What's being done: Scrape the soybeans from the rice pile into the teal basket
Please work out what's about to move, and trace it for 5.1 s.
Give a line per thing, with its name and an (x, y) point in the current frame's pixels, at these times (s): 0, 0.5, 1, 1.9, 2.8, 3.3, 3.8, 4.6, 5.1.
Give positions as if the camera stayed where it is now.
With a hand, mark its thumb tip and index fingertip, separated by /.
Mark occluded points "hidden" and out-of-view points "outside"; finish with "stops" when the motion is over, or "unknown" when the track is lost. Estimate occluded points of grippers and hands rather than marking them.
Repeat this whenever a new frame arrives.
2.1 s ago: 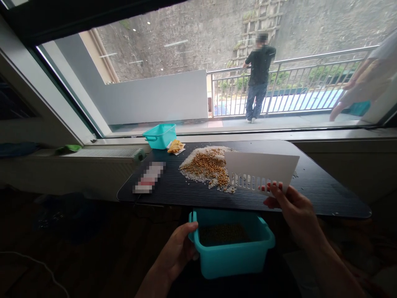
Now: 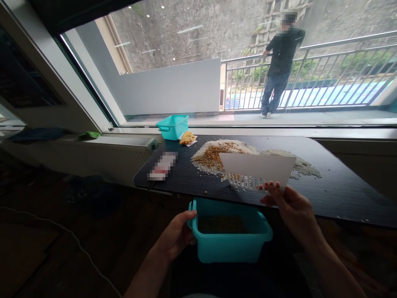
white slotted plastic scraper: (256, 171) (247, 181) (191, 191) (260, 180) (264, 168) (264, 169) (271, 171) (276, 175) (275, 176)
teal basket with beans inside: (230, 231) (228, 230) (200, 222) (243, 235) (243, 235) (244, 235) (246, 234) (249, 227) (248, 226)
left hand: (199, 210)/(192, 221) (197, 211)/(188, 224) (174, 207)/(164, 223) (212, 210)/(204, 223) (212, 212)/(204, 224) (213, 212)/(204, 223) (215, 211)/(206, 221) (220, 210)/(214, 216) unknown
right hand: (268, 184)/(264, 187) (260, 192)/(255, 196) (208, 185)/(200, 189) (272, 196)/(264, 197) (270, 184)/(266, 189) (270, 187)/(265, 189) (276, 190)/(271, 191) (289, 194)/(275, 194) (289, 197)/(276, 200)

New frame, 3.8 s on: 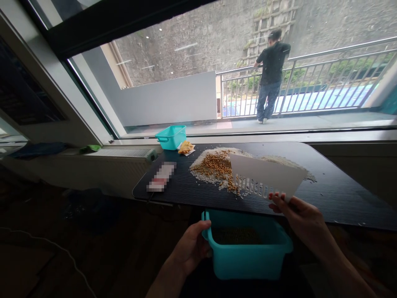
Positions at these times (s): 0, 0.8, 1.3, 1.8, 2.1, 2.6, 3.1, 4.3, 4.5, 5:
white slotted plastic scraper: (266, 178) (272, 182) (270, 183) (272, 181) (273, 182) (268, 180) (266, 178) (264, 180) (263, 181) (251, 186)
teal basket with beans inside: (246, 244) (249, 236) (248, 236) (247, 236) (246, 241) (246, 243) hidden (243, 242) (243, 242) (240, 241)
left hand: (214, 220)/(206, 232) (219, 220)/(214, 227) unknown
right hand: (272, 197)/(268, 197) (284, 200)/(272, 201) (285, 203)/(275, 206) (283, 203)/(274, 202) (282, 202)/(274, 202) (277, 200)/(269, 200) (273, 196)/(268, 197) (272, 199)/(267, 200) (272, 200)/(267, 202) (264, 204)/(258, 204)

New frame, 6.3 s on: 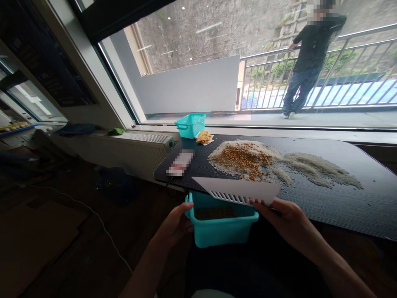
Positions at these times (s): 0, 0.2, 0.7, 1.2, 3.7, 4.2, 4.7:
white slotted plastic scraper: (238, 190) (290, 172) (282, 176) (287, 176) (289, 185) (270, 185) (277, 188)
teal basket with beans inside: (221, 219) (237, 226) (255, 234) (253, 232) (258, 237) (248, 231) (245, 229)
left hand: (196, 203)/(187, 214) (211, 207)/(201, 216) (227, 211)/(215, 220) (225, 210)/(214, 219) (227, 210)/(214, 219) (219, 208)/(207, 218) (217, 207)/(207, 216)
right hand: (257, 202)/(258, 204) (290, 194)/(286, 198) (289, 195)/(284, 197) (293, 197)/(289, 199) (302, 207)/(292, 207) (285, 207)/(274, 206) (281, 209)/(276, 212)

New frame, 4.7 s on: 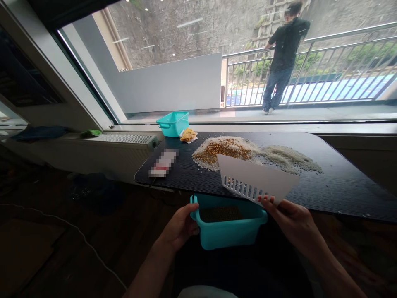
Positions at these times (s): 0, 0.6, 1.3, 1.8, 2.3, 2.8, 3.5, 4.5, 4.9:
white slotted plastic scraper: (256, 179) (276, 181) (273, 176) (271, 171) (272, 173) (266, 180) (256, 165) (259, 169) (265, 170)
right hand: (259, 198)/(256, 201) (275, 203)/(273, 205) (273, 196)/(275, 205) (270, 189)/(269, 192) (271, 194)/(269, 197) (270, 203)/(268, 206) (259, 184)/(259, 189) (261, 189)/(261, 193) (265, 191)/(265, 196)

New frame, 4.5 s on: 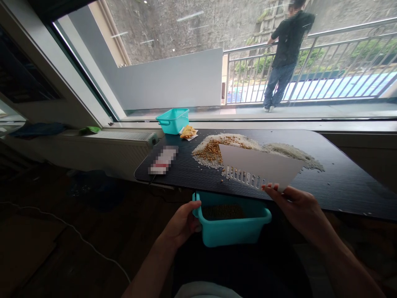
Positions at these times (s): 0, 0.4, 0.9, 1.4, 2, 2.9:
white slotted plastic scraper: (260, 167) (266, 168) (266, 171) (250, 174) (256, 177) (275, 168)
teal basket with beans inside: (231, 219) (231, 219) (231, 219) (224, 216) (232, 220) (246, 225)
left hand: (204, 202)/(193, 213) (204, 201)/(193, 213) (203, 201)/(194, 213) (198, 201)/(188, 213) (204, 202)/(195, 211) (216, 203)/(206, 213)
right hand: (262, 187)/(261, 191) (266, 189)/(265, 194) (267, 192)/(265, 195) (252, 194)/(252, 200) (255, 187)/(253, 195) (274, 179)/(281, 191)

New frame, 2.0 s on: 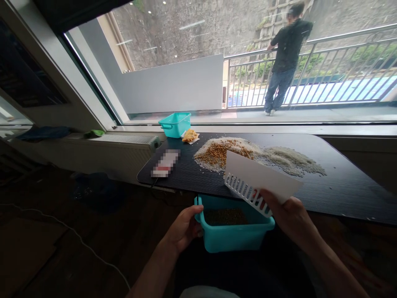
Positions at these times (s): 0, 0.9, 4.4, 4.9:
white slotted plastic scraper: (258, 180) (277, 172) (272, 173) (273, 178)
teal basket with beans inside: (234, 223) (248, 229) hidden (250, 229)
left hand: (206, 205)/(197, 215) (218, 206)/(207, 216) unknown
right hand: (257, 190)/(254, 198) (276, 182)/(283, 194) (272, 185)/(277, 195) unknown

